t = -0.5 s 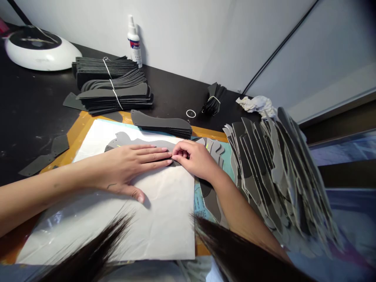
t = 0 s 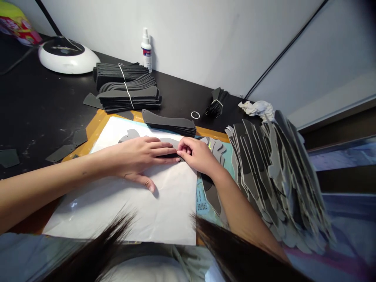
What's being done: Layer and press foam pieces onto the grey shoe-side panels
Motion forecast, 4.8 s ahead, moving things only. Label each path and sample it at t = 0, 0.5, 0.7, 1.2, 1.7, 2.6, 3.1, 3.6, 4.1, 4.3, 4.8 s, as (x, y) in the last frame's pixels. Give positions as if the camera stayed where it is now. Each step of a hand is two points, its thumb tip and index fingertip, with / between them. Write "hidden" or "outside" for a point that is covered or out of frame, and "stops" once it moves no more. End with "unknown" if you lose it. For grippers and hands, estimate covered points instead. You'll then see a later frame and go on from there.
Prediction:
grey shoe-side panel with neon swoosh: (169, 143) (162, 143) (158, 144) (161, 139) (162, 142) (162, 145) (159, 145) (161, 145) (163, 146) stops
black curved foam piece: (169, 157) (153, 156) (151, 157) (154, 155) (155, 156) (156, 159) (155, 159) (156, 161) (159, 161) (159, 161) (165, 158)
left hand: (156, 193)/(180, 161) (133, 107)/(139, 111) (123, 107)/(125, 114) (132, 130)/(134, 130) (138, 145)/(142, 131) (139, 177)/(156, 154) (140, 176)/(158, 156) (138, 163)/(158, 153) (137, 163)/(157, 159) (136, 162)/(157, 159) (141, 199)/(160, 157)
right hand: (180, 153)/(179, 154) (172, 159)/(172, 146) (173, 159)/(175, 149) (179, 156)/(172, 142) (172, 156)/(174, 150) (174, 151)/(178, 149) (168, 145)/(181, 145) (175, 151)/(176, 152) stops

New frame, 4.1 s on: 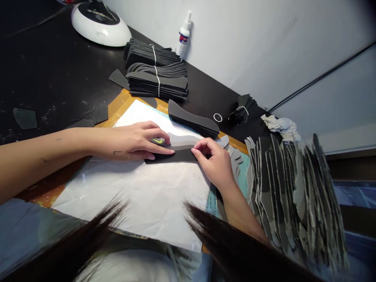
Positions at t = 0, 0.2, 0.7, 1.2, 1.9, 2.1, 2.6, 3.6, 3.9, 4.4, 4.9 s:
black curved foam piece: (176, 157) (176, 156) (183, 155) (184, 155) (185, 154) (185, 154) (187, 153) (192, 153) stops
left hand: (154, 154)/(176, 155) (154, 152)/(175, 155) (152, 192)/(180, 153) (149, 195)/(180, 155) (148, 198)/(180, 160) (150, 197)/(181, 159) (157, 194)/(188, 158) (166, 196)/(189, 158) (166, 195)/(194, 159) (166, 196)/(196, 159) (163, 195)/(191, 160)

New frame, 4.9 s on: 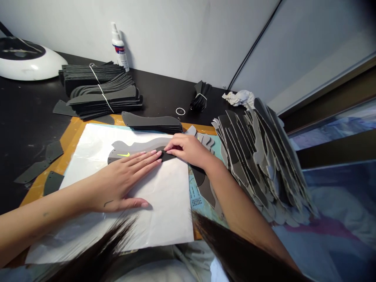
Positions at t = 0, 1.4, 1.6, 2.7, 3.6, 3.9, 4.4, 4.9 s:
grey shoe-side panel with neon swoosh: (154, 143) (155, 147) (155, 146) (155, 125) (156, 126) (156, 126) (156, 125) (153, 124)
black curved foam piece: (164, 156) (152, 161) (152, 162) (150, 137) stops
left hand: (147, 205)/(162, 162) (139, 156)/(138, 145) (138, 154)/(134, 137) (120, 131)/(113, 127) (121, 134)/(112, 139) (121, 133)/(116, 135) (121, 130)/(113, 130) (108, 121)/(113, 132)
right hand: (167, 151)/(166, 153) (166, 154)/(163, 141) (167, 152)/(168, 141) (179, 131)/(172, 123) (187, 128)/(199, 110) (181, 134)/(188, 120) (171, 146)/(179, 124) (172, 145)/(179, 123)

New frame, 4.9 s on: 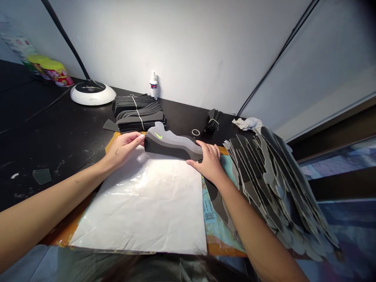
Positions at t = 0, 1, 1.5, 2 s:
grey shoe-side panel with neon swoosh: (176, 141) (176, 142) (175, 141) (172, 135)
black curved foam piece: (170, 152) (170, 152) (168, 152) (164, 147)
left hand: (147, 137)/(146, 145) (147, 138)/(145, 147) (145, 136)/(142, 144) (136, 127)/(140, 136)
right hand: (188, 160)/(195, 142) (188, 161)/(195, 141) (187, 163)/(194, 138) (183, 160)/(183, 141)

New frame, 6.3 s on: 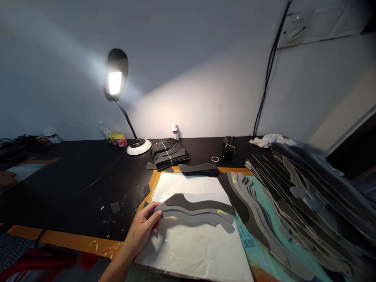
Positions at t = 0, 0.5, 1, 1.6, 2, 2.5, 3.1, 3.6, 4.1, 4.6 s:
grey shoe-side panel with neon swoosh: (193, 210) (193, 211) (194, 202) (190, 166) (215, 164) (202, 175) (197, 177) (189, 189) (191, 186) (192, 182)
left hand: (164, 210)/(165, 208) (165, 210)/(165, 210) (164, 210)/(162, 205) (162, 182)/(157, 180) (200, 195)/(200, 188) (195, 194)/(192, 200) (197, 199)/(192, 201) (177, 173)/(172, 169) (169, 167)/(171, 170) (171, 167)/(170, 170)

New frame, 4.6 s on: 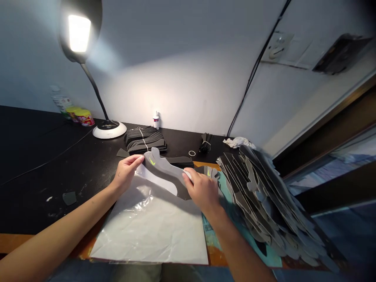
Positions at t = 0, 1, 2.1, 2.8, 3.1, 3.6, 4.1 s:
grey shoe-side panel with neon swoosh: (167, 173) (176, 189) (175, 172) stops
left hand: (146, 157)/(145, 159) (161, 180)/(147, 188) (148, 161)/(154, 166) (146, 159)/(153, 162) (149, 159)/(152, 161) (151, 163)/(149, 164) (151, 163)/(148, 165)
right hand: (185, 174)/(183, 171) (172, 184)/(175, 185) (183, 178)/(183, 172) (177, 175)/(175, 191) (177, 176)/(177, 194) (175, 178)/(176, 196) (171, 186)/(176, 196)

